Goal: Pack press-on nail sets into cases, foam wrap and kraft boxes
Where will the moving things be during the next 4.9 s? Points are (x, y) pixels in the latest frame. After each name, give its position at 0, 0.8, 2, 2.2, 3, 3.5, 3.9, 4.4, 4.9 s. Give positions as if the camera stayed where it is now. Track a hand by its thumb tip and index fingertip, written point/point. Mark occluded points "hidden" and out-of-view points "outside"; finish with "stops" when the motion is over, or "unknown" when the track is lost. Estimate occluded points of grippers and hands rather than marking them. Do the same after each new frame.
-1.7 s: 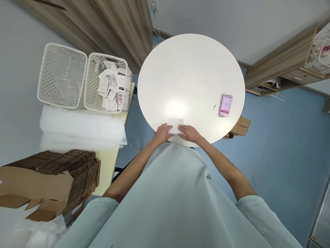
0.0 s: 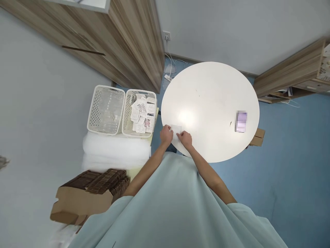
kraft cardboard mailer box: (82, 204) (82, 204) (87, 198) (90, 197) (48, 234) (184, 142) (206, 131) (204, 133) (203, 132)
left hand: (171, 131)/(171, 129) (147, 180)/(145, 179) (106, 205)/(113, 198) (108, 205)/(114, 198) outside (183, 172)/(197, 166) (203, 148)/(211, 143) (193, 149)/(196, 139) (190, 148)/(195, 143)
right hand: (177, 134)/(180, 137) (184, 155)/(183, 155) (116, 214)/(112, 209) (120, 205)/(121, 200) outside/(93, 231) (218, 158)/(216, 159) (224, 145)/(222, 147) (222, 141)/(223, 136) (210, 137)/(212, 128)

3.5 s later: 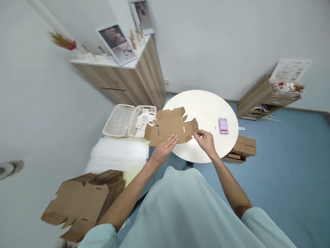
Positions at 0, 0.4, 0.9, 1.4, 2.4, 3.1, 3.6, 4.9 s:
kraft cardboard mailer box: (171, 127) (196, 132) (196, 137) (195, 137) (196, 139) (196, 138) (196, 138) (193, 137)
left hand: (169, 146)/(179, 138) (193, 146)/(200, 143) (187, 152)/(189, 144) (183, 150)/(188, 147) (184, 143)/(184, 139) (188, 144)/(187, 144) stops
right hand: (194, 133)/(195, 137) (210, 141)/(209, 144) (210, 140)/(211, 138) (200, 139)/(201, 133) (198, 150)/(200, 137) (197, 151)/(200, 138) (197, 151)/(199, 137) (202, 144)/(202, 144)

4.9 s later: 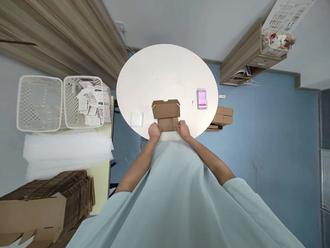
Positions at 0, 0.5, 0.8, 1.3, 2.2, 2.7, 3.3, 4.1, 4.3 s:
white foam-wrapped nail case: (137, 119) (137, 119) (137, 119) (136, 119) (151, 129) (165, 123) (165, 121) stops
left hand: (159, 128)/(159, 127) (159, 129)/(159, 129) (156, 126)/(157, 126) (138, 121)/(130, 120) (146, 132)/(144, 128) (160, 123)/(157, 119) (159, 122)/(163, 119) (155, 110)/(145, 98) (157, 108)/(147, 95)
right hand: (177, 125)/(177, 124) (179, 125)/(179, 127) (176, 123)/(177, 125) (176, 123)/(178, 129) (166, 126)/(167, 119) (171, 123)/(172, 126) (170, 123)/(170, 125) (174, 108)/(180, 102) (174, 106)/(178, 98)

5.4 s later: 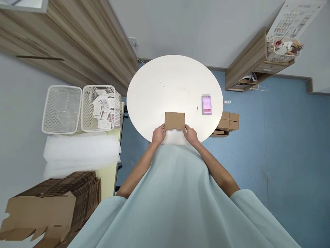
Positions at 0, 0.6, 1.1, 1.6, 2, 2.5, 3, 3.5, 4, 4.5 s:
kraft cardboard mailer box: (175, 121) (175, 123) (175, 123) (176, 130) (177, 130) (177, 129) (178, 134) (184, 147) (204, 146) (234, 131)
left hand: (165, 129)/(167, 124) (165, 131)/(166, 127) (166, 129)/(166, 124) (167, 129)/(166, 128) (169, 131)/(167, 128) (169, 130)/(167, 128) (171, 139)/(168, 133) (176, 155)/(176, 150) (195, 151)/(195, 145) (227, 135)/(227, 132)
right hand: (185, 130)/(184, 126) (184, 131)/(182, 129) (184, 130)/(183, 126) (186, 129)/(185, 129) (187, 129)/(186, 126) (187, 128)/(186, 126) (187, 137)/(188, 133) (193, 152)/(193, 149) (213, 155)/(213, 151) (245, 135)/(241, 136)

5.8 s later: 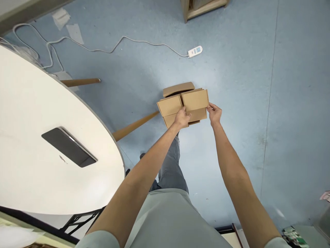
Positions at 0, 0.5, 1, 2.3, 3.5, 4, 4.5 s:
right hand: (207, 104)/(207, 103) (204, 110)/(205, 107) (142, 138)/(148, 124) unknown

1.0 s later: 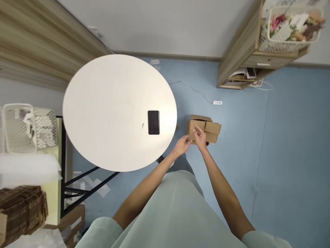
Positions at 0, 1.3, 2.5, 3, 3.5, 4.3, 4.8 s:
card of dark press-on nails: hidden hidden (35, 136) (4, 143) outside outside (27, 208)
left hand: (191, 141)/(191, 136) (41, 205)/(55, 192) outside outside outside outside outside/(39, 194)

